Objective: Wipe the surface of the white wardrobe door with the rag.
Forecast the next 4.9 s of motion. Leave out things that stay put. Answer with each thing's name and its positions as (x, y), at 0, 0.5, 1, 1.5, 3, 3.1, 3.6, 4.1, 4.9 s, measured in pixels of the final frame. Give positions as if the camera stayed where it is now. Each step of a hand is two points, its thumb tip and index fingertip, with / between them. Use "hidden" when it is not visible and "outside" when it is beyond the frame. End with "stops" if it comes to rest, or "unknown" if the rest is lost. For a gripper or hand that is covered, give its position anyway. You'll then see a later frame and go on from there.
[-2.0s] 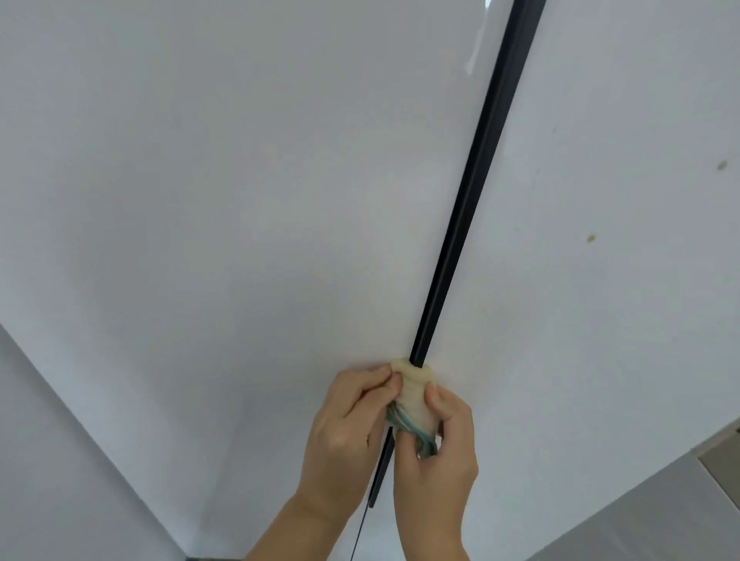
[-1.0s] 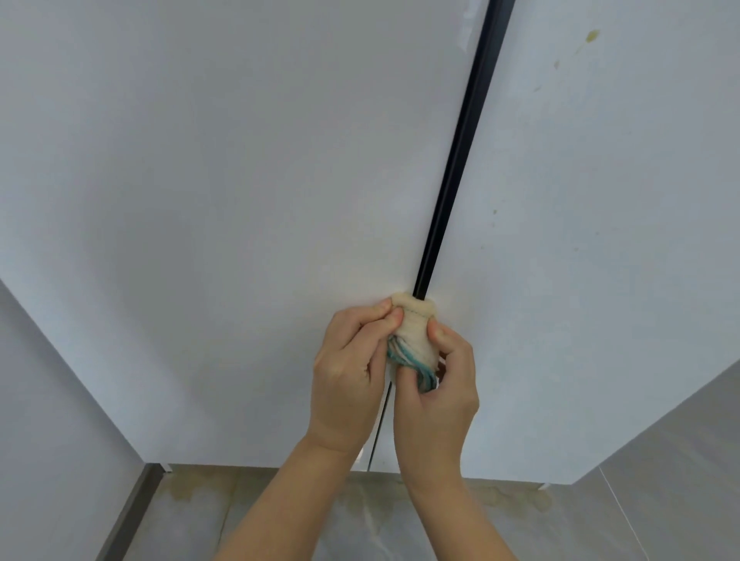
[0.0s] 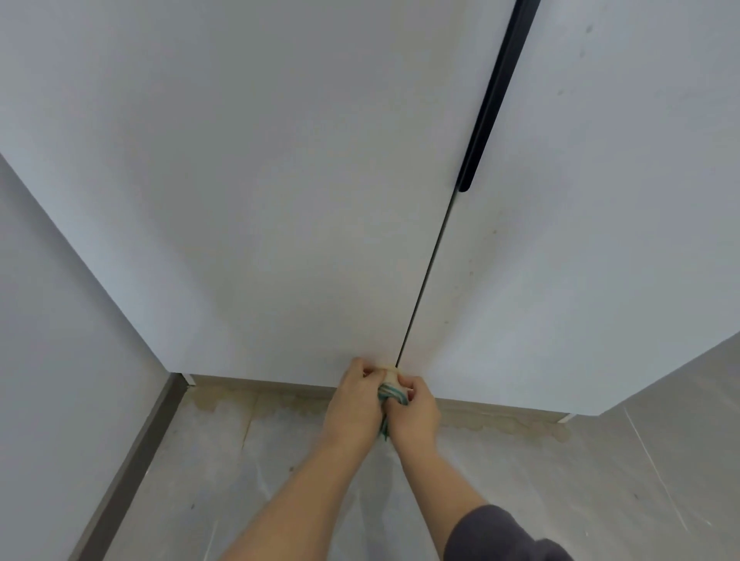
cream rag with teal trim: (391, 393) (382, 431) hidden hidden hidden hidden hidden hidden hidden
left hand: (384, 382)/(388, 376) (359, 421)/(367, 394) unknown
right hand: (392, 401)/(390, 384) (393, 429)/(382, 417) unknown

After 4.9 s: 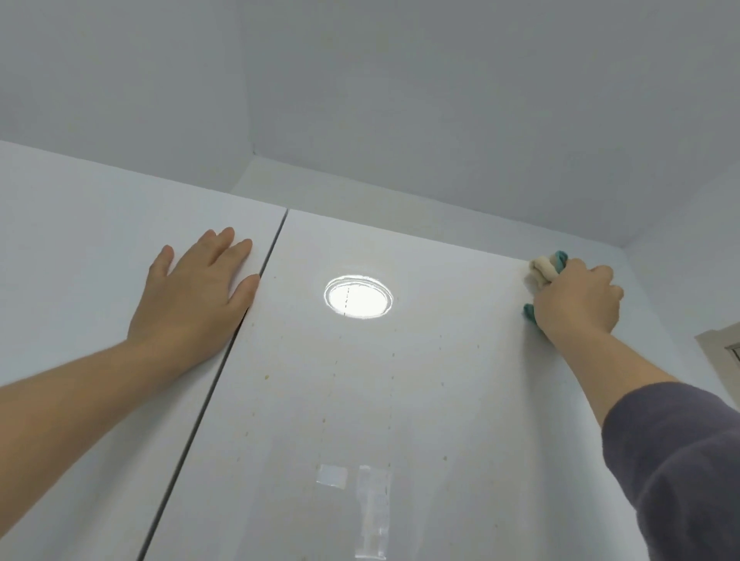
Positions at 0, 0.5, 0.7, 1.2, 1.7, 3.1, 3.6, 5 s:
cream rag with teal trim: (546, 272) (393, 245) (311, 238) (255, 287) (395, 280) (255, 302) (359, 318) (221, 386)
left hand: (246, 271)/(242, 236) (245, 270)/(242, 234) (239, 268)/(244, 233) (205, 271)/(228, 239) (218, 276)/(232, 239) (218, 274)/(241, 248) (214, 285)/(233, 249) (203, 317)/(224, 273)
right hand: (555, 295)/(571, 280) (407, 255)/(410, 237) (323, 246)/(331, 218) (284, 293)/(255, 260) (425, 303)/(420, 263) (274, 308)/(264, 286) (384, 327)/(360, 302) (251, 390)/(230, 375)

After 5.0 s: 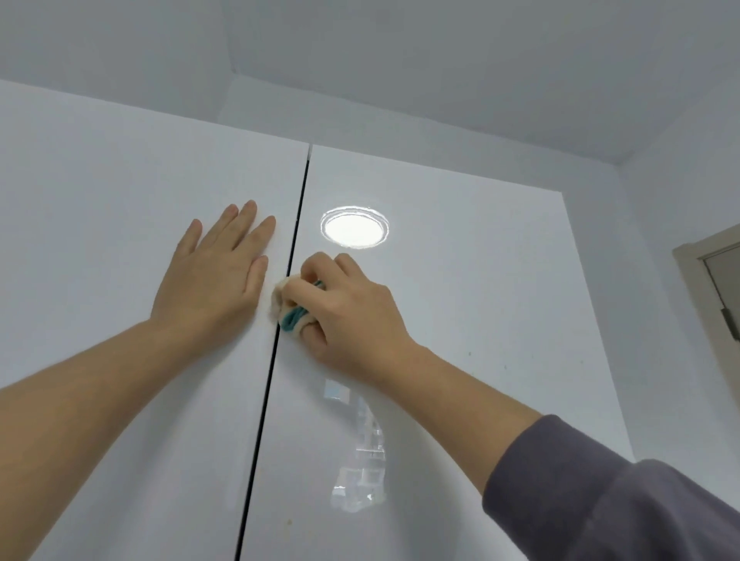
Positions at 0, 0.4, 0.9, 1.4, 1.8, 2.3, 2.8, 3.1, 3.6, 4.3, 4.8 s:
cream rag with teal trim: (290, 309) (434, 274) (578, 322) (390, 306) (271, 384) (497, 337) (597, 378) (504, 370) (249, 468) (523, 415) (604, 485)
left hand: (258, 253)/(267, 212) (275, 272)/(278, 223) (267, 295)/(260, 251) (260, 295)/(264, 248) (246, 293)/(266, 252) (252, 338)/(256, 290) (243, 354)/(252, 303) (243, 354)/(252, 304) (241, 350)/(255, 301) (241, 407)/(251, 347) (236, 421)/(247, 361)
right hand: (317, 311)/(294, 300) (451, 280)/(433, 263) (591, 335)/(584, 312) (406, 318)/(391, 301) (314, 378)/(284, 371) (508, 353)/(492, 330) (606, 396)/(601, 372) (514, 389)/(505, 360) (299, 459)/(263, 462) (532, 433)/(525, 405) (613, 515)/(604, 475)

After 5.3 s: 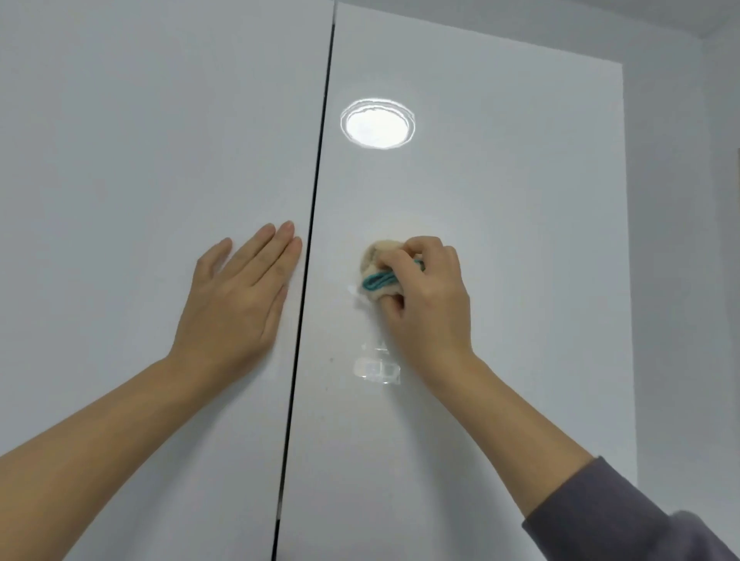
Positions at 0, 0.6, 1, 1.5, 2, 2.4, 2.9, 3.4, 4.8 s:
cream rag with teal trim: (382, 272) (294, 446) (350, 286) (369, 465) (412, 340) (444, 412) (501, 445) (533, 336) (546, 395)
left hand: (273, 279)/(289, 236) (263, 279)/(285, 238) (274, 284)/(287, 241) (300, 289)/(288, 239) (302, 293)/(288, 239) (299, 292)/(308, 239) (319, 298)/(309, 242) (317, 298)/(321, 247) (314, 300)/(318, 249)
right hand: (397, 288)/(380, 263) (312, 434)/(301, 449) (378, 284)/(350, 281) (377, 461)/(379, 474) (445, 335)/(421, 332) (459, 397)/(442, 411) (511, 438)/(497, 442) (547, 338)/(533, 326) (560, 412)/(548, 393)

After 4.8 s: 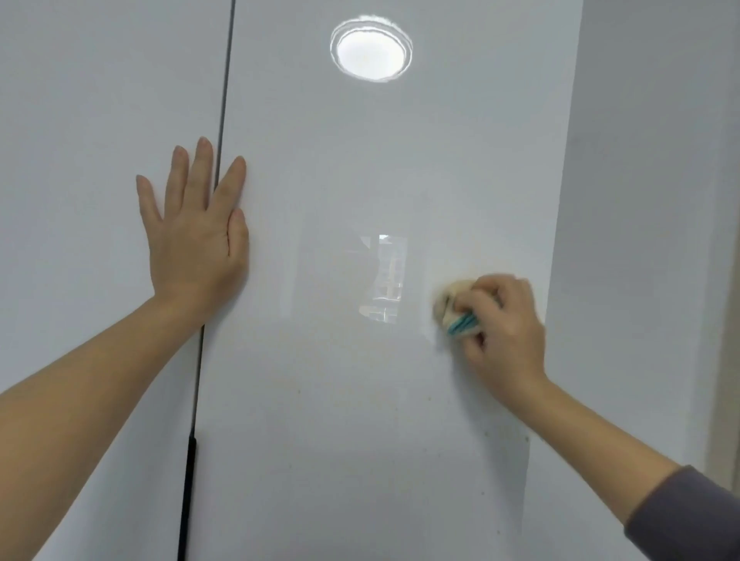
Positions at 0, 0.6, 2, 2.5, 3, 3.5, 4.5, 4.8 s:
cream rag with teal trim: (457, 309) (308, 324) (294, 393) (347, 410) (409, 427) (455, 444) (476, 488) (374, 531)
left hand: (227, 209)/(232, 158) (215, 209)/(231, 166) (212, 217)/(227, 171) (237, 335)/(249, 287) (236, 336)/(247, 286) stops
right hand: (471, 325)/(455, 306) (334, 343)/(308, 323) (324, 386)/(299, 383) (376, 410)/(351, 402) (437, 441)/(411, 418) (482, 460)/(456, 436) (495, 520)/(479, 484) (396, 551)/(378, 516)

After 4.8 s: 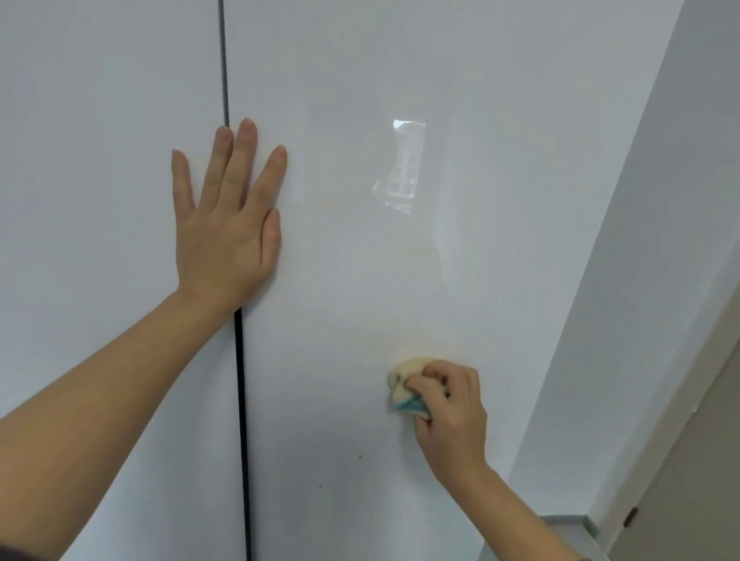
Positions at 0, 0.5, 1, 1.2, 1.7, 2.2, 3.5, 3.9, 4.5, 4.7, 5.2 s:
cream rag with teal trim: (409, 386) (335, 389) (322, 375) (289, 323) (255, 328) (265, 450) (402, 385) (452, 371) (474, 431) (485, 427) (445, 444)
left hand: (265, 200)/(271, 140) (267, 201)/(276, 146) (242, 333)/(227, 331) (241, 322)/(225, 295) (233, 328)/(232, 324) (238, 371)/(234, 371) (249, 393)/(237, 395) (249, 391)/(239, 399) (249, 390)/(237, 393) stops
right hand: (428, 402)/(415, 375) (354, 394)/(336, 377) (339, 389)/(322, 365) (308, 336)/(293, 311) (275, 329)/(256, 320) (276, 431)/(262, 439) (426, 400)/(403, 379) (477, 391)/(456, 366) (497, 451)/(478, 428) (506, 445)/(488, 420) (457, 456)/(442, 436)

